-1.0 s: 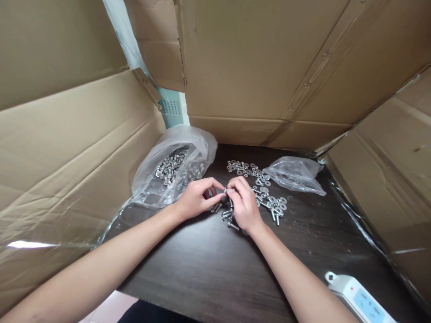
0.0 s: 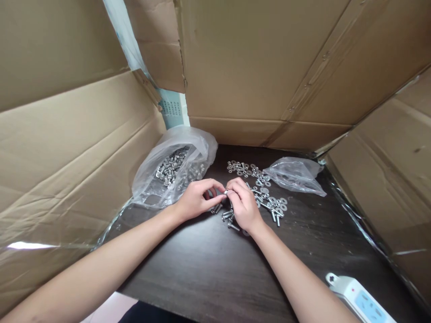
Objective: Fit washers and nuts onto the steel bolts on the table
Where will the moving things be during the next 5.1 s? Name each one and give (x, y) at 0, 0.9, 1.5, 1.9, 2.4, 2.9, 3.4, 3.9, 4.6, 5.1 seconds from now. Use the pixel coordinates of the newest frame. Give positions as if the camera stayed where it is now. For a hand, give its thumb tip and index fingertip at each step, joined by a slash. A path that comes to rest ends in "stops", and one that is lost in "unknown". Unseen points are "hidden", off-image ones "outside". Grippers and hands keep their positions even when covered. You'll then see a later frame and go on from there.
left hand: (225, 197)/(224, 193) (225, 196)/(224, 192) (225, 196)/(223, 192) (224, 196)/(224, 193) (225, 195)/(224, 191) (224, 193)/(221, 198) (222, 193)/(218, 201) (221, 195)/(215, 202) (220, 198)/(210, 203) (221, 198)/(211, 204)

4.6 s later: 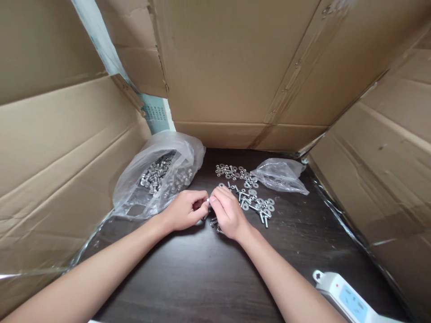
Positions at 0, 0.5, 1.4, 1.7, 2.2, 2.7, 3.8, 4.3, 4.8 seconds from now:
left hand: (208, 204)/(198, 210) (208, 204)/(199, 210) (208, 204)/(199, 210) (208, 204)/(199, 210) (207, 203)/(198, 209) (206, 203)/(197, 209) (207, 195)/(202, 207) stops
right hand: (212, 195)/(216, 208) (212, 196)/(215, 207) (212, 196)/(215, 206) (212, 196)/(215, 206) (211, 197)/(215, 205) (211, 196)/(217, 206) (213, 198)/(213, 201) (211, 196)/(212, 199) (212, 198)/(211, 198)

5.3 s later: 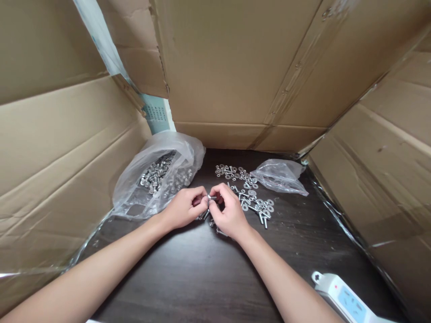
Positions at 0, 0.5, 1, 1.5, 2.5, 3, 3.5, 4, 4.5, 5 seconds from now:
left hand: (208, 200)/(203, 206) (208, 199)/(206, 203) (208, 198)/(207, 201) (208, 194)/(206, 202) (208, 199)/(207, 197) stops

